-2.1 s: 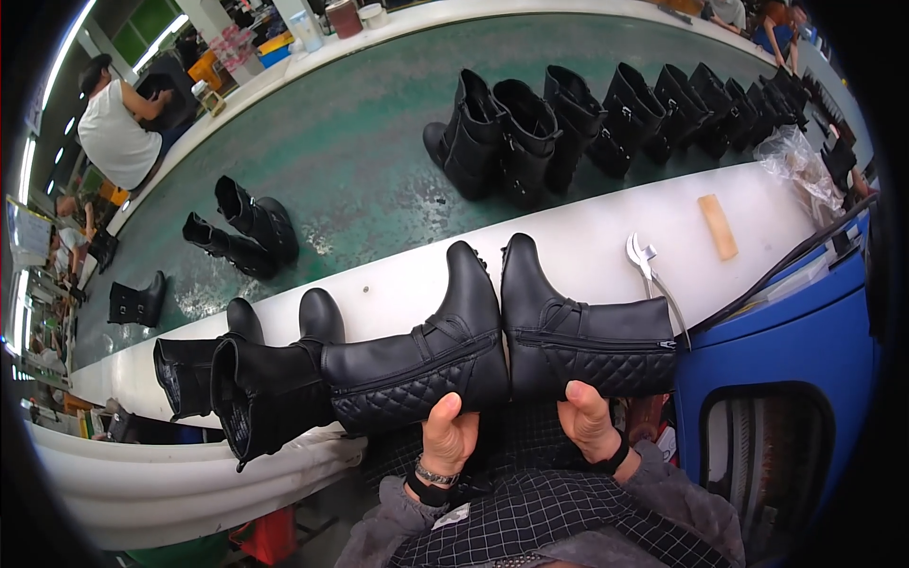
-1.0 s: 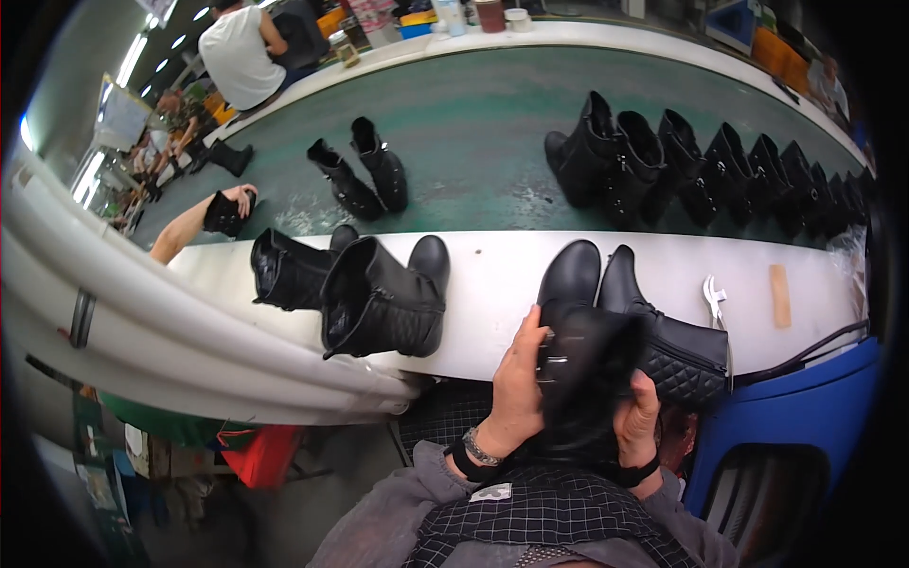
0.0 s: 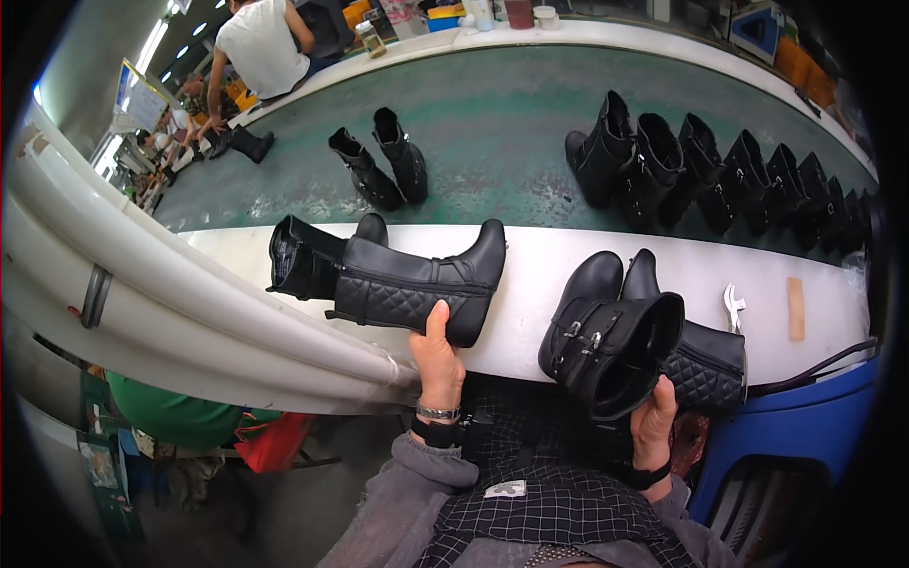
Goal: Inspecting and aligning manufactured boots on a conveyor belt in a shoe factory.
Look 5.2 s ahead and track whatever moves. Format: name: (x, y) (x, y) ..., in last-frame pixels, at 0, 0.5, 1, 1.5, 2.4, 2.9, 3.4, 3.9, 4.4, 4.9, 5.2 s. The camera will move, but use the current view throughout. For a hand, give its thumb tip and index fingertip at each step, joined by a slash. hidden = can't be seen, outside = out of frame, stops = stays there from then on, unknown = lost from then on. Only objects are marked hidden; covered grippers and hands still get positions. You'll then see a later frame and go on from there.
black quilted boot: (693, 352) (672, 348) (663, 339) (595, 298) (711, 362) (706, 373) (705, 371) (706, 372) (718, 371) (654, 365) (654, 375)
black quilted boot: (423, 287) (426, 284) (432, 253) (669, 428) (772, 312) (713, 329) (696, 331) (687, 331) (688, 337) (663, 360) (634, 358)
left hand: (435, 302)/(432, 290) (442, 302)/(442, 290) (416, 282)/(435, 244) (453, 350)/(500, 272) (662, 344)/(640, 291) (630, 356)/(622, 326) (620, 357)/(625, 342) (619, 359)/(623, 341) (624, 368)/(614, 336) (595, 396)/(588, 365) (602, 391)/(598, 362)
right hand: (664, 371)/(643, 351) (664, 374)/(656, 346) (631, 366)/(639, 337) (524, 323)/(524, 300) (698, 396)/(683, 368) (685, 405)/(684, 376) (687, 406)/(688, 377) (689, 404)/(683, 379) (678, 405)/(694, 375) (618, 395)/(646, 360) (643, 389)/(656, 357)

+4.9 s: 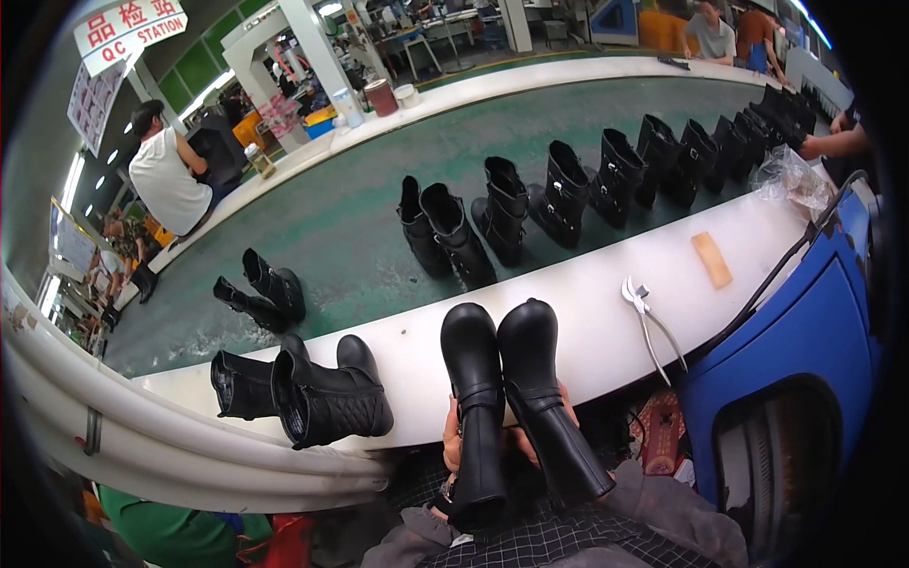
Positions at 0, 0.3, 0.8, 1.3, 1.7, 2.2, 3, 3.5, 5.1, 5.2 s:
black quilted boot: (544, 395) (544, 404) (548, 402) (560, 416) (581, 413) (594, 419) (604, 418) (597, 416) (590, 419) (589, 420)
black quilted boot: (474, 405) (468, 407) (470, 338) stops
metal lasting pliers: (649, 322) (649, 322) (649, 322) (649, 322) (662, 309) (691, 283) (664, 355) (685, 303) (671, 350) (667, 343)
left hand: (487, 441)/(463, 418) (501, 433)/(482, 411) (471, 419)/(463, 420) (574, 371)/(534, 340) (594, 375)/(563, 345) (611, 380)/(580, 349) (620, 389)/(594, 362) (614, 391)/(588, 363) (608, 396)/(583, 361) (607, 397)/(582, 363)
right hand: (517, 432)/(533, 393) (536, 420)/(541, 388) (526, 431)/(538, 400) (596, 408)/(612, 360) (678, 367)/(668, 325) (733, 309)/(710, 273) (743, 385)/(698, 339) (754, 391)/(709, 332) (735, 379)/(690, 335) (742, 377)/(696, 328)

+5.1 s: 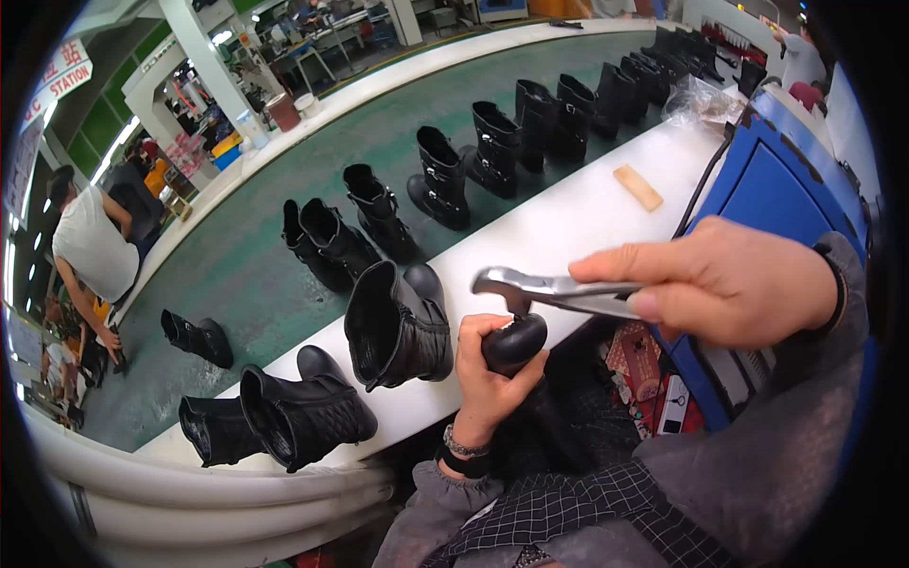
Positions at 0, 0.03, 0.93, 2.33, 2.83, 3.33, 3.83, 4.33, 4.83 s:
black quilted boot: (528, 376) (528, 378) (531, 387) (521, 379) (514, 355) (519, 371) (528, 328) (486, 286) (501, 273)
black quilted boot: (398, 325) (398, 325) (398, 325) (398, 325) (398, 325) (398, 325) (398, 325) (417, 316) (452, 304)
metal lasting pliers: (557, 291) (547, 284) (561, 319) (595, 242) (598, 242) (614, 238) stops
left hand: (542, 350)/(504, 323) (541, 351)/(503, 324) (545, 357)/(507, 329) (523, 348)/(481, 321) (500, 313)/(465, 295) (496, 334)/(483, 301) (502, 335)/(482, 304) (467, 358)/(440, 336) (513, 343)/(479, 315)
right hand: (652, 304)/(591, 271) (658, 300)/(593, 264) (650, 327)/(587, 301) (624, 263)/(610, 241) (595, 314)/(599, 263) (528, 388)/(520, 356) (528, 346)/(537, 290) (498, 357)/(511, 292) (505, 348)/(512, 289)

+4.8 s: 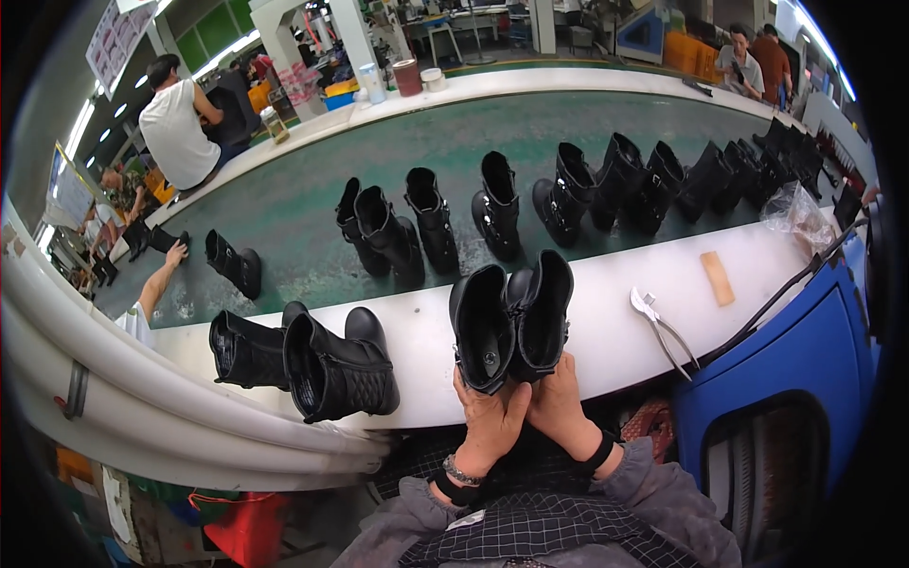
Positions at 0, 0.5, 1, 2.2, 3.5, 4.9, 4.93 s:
black quilted boot: (540, 315) (532, 307) (519, 255) (309, 238) stops
black quilted boot: (483, 327) (479, 319) (446, 279) (282, 263) stops
black quilted boot: (355, 227) (355, 227) (355, 227) (337, 240) (334, 256) (615, 307) (615, 307)
black quilted boot: (389, 237) (389, 237) (389, 237) (373, 248) (393, 231) (700, 406) (687, 407)
left hand: (522, 384)/(503, 346) (471, 385)/(470, 346) (455, 364)/(456, 349) (462, 364)/(465, 359) (419, 369)/(392, 347) (471, 369)/(464, 354) (472, 370)/(462, 353)
right hand: (516, 384)/(545, 333) (484, 375)/(532, 305) (479, 181)/(493, 150) (346, 232)/(340, 192) (350, 186)/(367, 185) (822, 309)/(806, 339) (813, 299)/(798, 329)

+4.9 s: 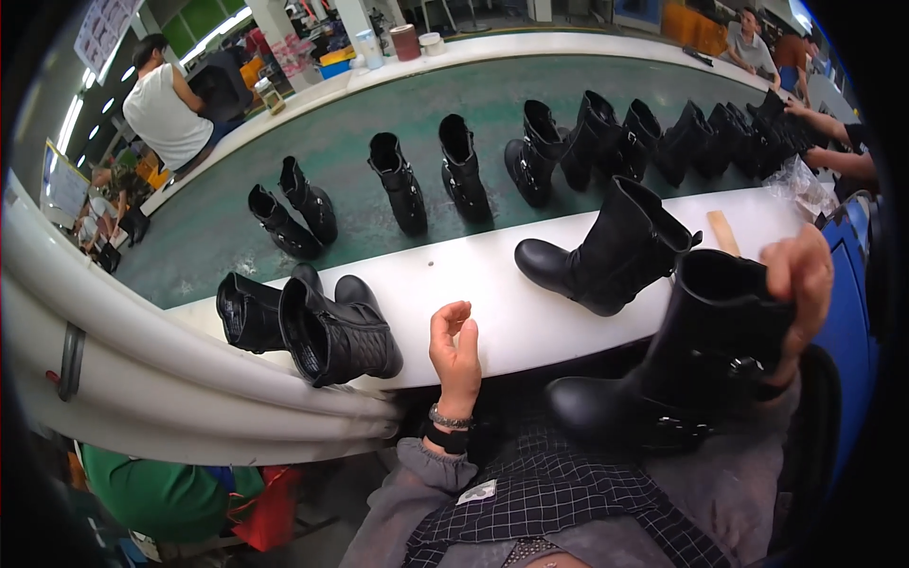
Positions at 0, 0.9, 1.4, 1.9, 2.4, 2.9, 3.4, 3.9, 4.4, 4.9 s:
black quilted boot: (611, 253) (631, 252) (468, 303) (490, 299) (490, 299) (490, 299) (490, 299) (490, 299) (490, 299) (537, 278)
black quilted boot: (685, 362) (566, 294) (393, 335) (402, 340) (399, 335) (406, 332) (411, 334) (414, 331) (423, 327) (421, 329)
black quilted boot: (398, 183) (398, 183) (398, 183) (401, 180) (623, 194) (717, 221) (687, 254) (721, 237) (734, 234) (734, 234)
left hand: (469, 323)/(459, 307) (581, 347)/(532, 291) (449, 364)/(430, 342) (460, 366)/(443, 344) (457, 362)/(441, 343) (463, 358)/(431, 337) (452, 356)/(429, 335) (454, 354)/(430, 335) (478, 352)/(466, 333) (480, 341)/(457, 328)
right hand: (809, 251)/(795, 283) (640, 280)/(634, 253) (476, 254)/(466, 257) (391, 175)/(407, 165) (655, 125)/(678, 140) (749, 209)/(752, 223) (742, 245)/(741, 259) (767, 241)/(771, 248) (722, 301)/(746, 280) (525, 327)/(529, 287)

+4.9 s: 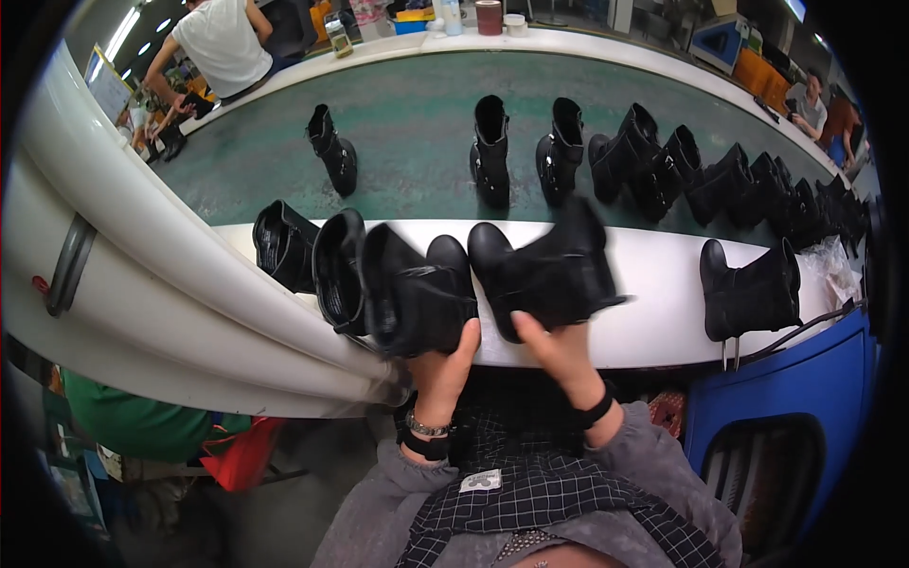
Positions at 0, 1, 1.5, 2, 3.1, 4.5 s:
black quilted boot: (547, 274) (644, 319) (687, 295) (734, 287) (734, 287) (687, 349)
black quilted boot: (419, 291) (533, 293) (491, 284) (437, 281) (453, 283) (453, 283)
black quilted boot: (490, 152) (490, 152) (490, 152) (490, 152) (588, 333) (596, 310)
left hand: (476, 321)/(458, 303) (535, 330)/(536, 308) (511, 320)/(494, 295) (477, 314)/(447, 294) (566, 413)/(533, 365) (591, 337)/(605, 327)
right hand: (523, 319)/(538, 281) (630, 357)/(628, 323) (675, 328)/(687, 301) (643, 320)/(685, 268) (583, 397)/(616, 374) (680, 374)/(666, 358)

